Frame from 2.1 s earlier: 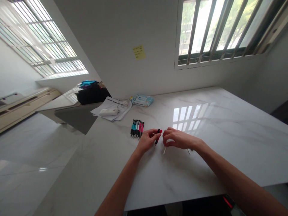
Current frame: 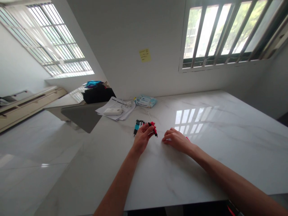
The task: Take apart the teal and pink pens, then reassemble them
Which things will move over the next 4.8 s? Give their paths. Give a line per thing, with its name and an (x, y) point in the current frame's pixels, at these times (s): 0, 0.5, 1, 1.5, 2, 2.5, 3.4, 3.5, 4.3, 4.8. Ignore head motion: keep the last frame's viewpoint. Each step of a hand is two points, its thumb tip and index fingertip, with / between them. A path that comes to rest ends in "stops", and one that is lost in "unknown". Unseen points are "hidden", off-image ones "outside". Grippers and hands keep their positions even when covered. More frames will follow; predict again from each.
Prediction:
pink pen barrel: (155, 130) (159, 137) (164, 141) (164, 141) (164, 141) (164, 144) (153, 132) (154, 132) (158, 134) (157, 134)
black pen grip section: (150, 125) (158, 131) (163, 135) (164, 135) (163, 135) (165, 136) (175, 123) (175, 123) (166, 132) (166, 132)
thin white ink refill: (150, 116) (164, 124) (170, 128) (170, 128) (169, 129) (167, 128) (163, 127) (164, 127) hidden hidden
left hand: (154, 127)/(154, 124) (164, 134)/(163, 132) (167, 139)/(168, 138) (168, 139)/(168, 138) (168, 139)/(168, 139) (169, 141)/(168, 141) (156, 131)/(157, 129) (157, 131)/(158, 130) (163, 134)/(163, 134) (162, 134)/(163, 134)
right hand: (164, 142)/(162, 142) (171, 126)/(170, 122) (175, 121)/(174, 118) (174, 122)/(173, 118) (172, 124)/(172, 120) (166, 138)/(165, 136) (173, 125)/(172, 122) (173, 125)/(172, 123) (167, 132)/(167, 132) (169, 131)/(169, 134)

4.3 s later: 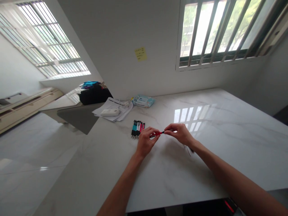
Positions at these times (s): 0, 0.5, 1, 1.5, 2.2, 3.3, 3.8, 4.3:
pink pen barrel: (155, 134) (155, 134) (155, 134) (156, 135) (156, 136) (150, 137) (144, 129) hidden
black pen grip section: (164, 132) (163, 132) (164, 132) (165, 133) (166, 133) (158, 142) hidden hidden
right hand: (164, 132)/(165, 132) (166, 131)/(166, 134) (167, 132)/(166, 132) (167, 131)/(169, 134) (167, 130)/(169, 136) (159, 142)/(157, 144) (145, 133)/(145, 131) (175, 130)/(169, 119)

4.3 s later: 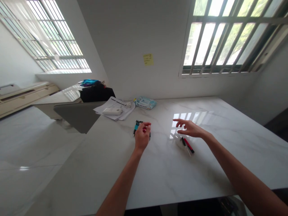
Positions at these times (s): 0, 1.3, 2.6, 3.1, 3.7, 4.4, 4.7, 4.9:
black pen grip section: (183, 142) (175, 135) (162, 133) stops
small silver pen tip: (180, 139) hidden (167, 131) stops
left hand: (149, 126)/(151, 125) (171, 137)/(169, 131) (164, 134)/(163, 132) stops
right hand: (178, 132)/(172, 121) (178, 135)/(176, 131) (166, 132)/(166, 128) (167, 133)/(166, 129) (166, 133)/(166, 132) (167, 133)/(167, 135) (167, 133)/(167, 136) (166, 132)/(167, 140)

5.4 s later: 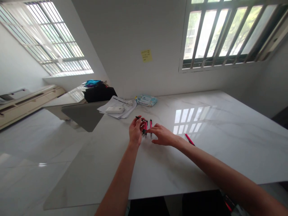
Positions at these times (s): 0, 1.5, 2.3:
black pen grip section: (137, 118) (160, 125) (165, 129)
small silver pen tip: (135, 116) (159, 122) (165, 126)
pink pen barrel: (190, 140) (190, 140) (172, 136)
left hand: (141, 119)/(140, 117) (164, 127)/(162, 125) (169, 132)/(169, 130)
right hand: (152, 142)/(146, 133) (187, 130)/(186, 128) (170, 132)/(172, 129)

